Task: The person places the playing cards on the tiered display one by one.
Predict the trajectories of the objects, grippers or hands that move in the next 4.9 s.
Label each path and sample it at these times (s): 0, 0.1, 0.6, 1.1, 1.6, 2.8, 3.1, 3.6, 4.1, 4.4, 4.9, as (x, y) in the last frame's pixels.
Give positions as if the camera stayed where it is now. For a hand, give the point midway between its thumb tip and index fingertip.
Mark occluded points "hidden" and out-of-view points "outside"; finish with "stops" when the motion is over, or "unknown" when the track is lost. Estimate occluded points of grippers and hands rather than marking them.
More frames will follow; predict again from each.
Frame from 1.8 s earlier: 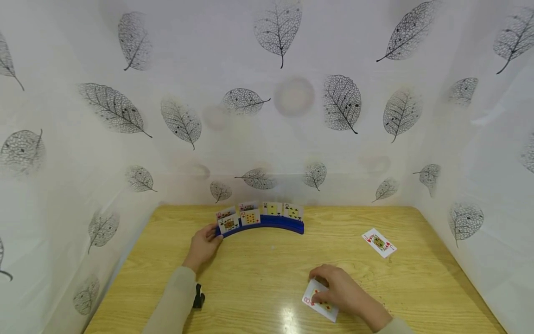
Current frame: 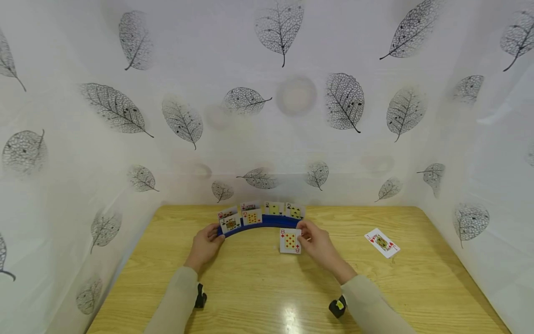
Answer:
eight of diamonds playing card: (290, 241) (288, 237) (280, 223) (277, 218) stops
right hand: (296, 234) (294, 231) (286, 218) (282, 215) (280, 214) (278, 215) (279, 214) (292, 214) (323, 220) (346, 224) (374, 232)

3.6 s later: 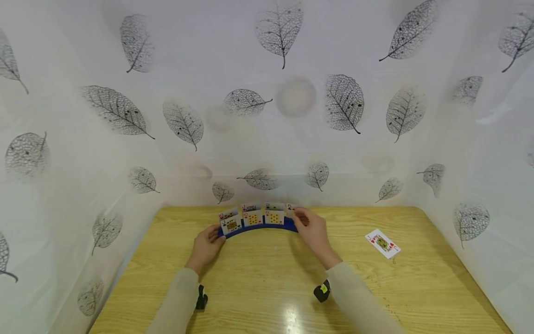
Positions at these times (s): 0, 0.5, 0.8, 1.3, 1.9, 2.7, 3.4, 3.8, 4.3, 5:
jack of hearts playing card: (383, 243) (383, 243) (383, 243) (383, 243) (382, 243) (381, 245) (380, 245) (380, 245) (380, 245) (362, 239)
right hand: (293, 215) (323, 221) (346, 224) (374, 233) (381, 236) (379, 237) (379, 238) (378, 236) (382, 236) (369, 231)

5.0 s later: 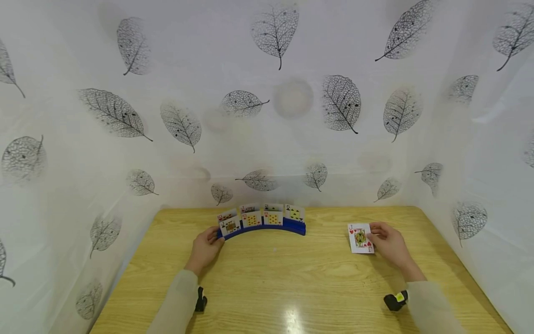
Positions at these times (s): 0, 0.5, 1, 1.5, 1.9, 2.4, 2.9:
jack of hearts playing card: (360, 238) (336, 231) (318, 226) (305, 223) (300, 223) (296, 222) hidden
right hand: (367, 231) (344, 227) (327, 225) (314, 223) (307, 223) (304, 222) unknown

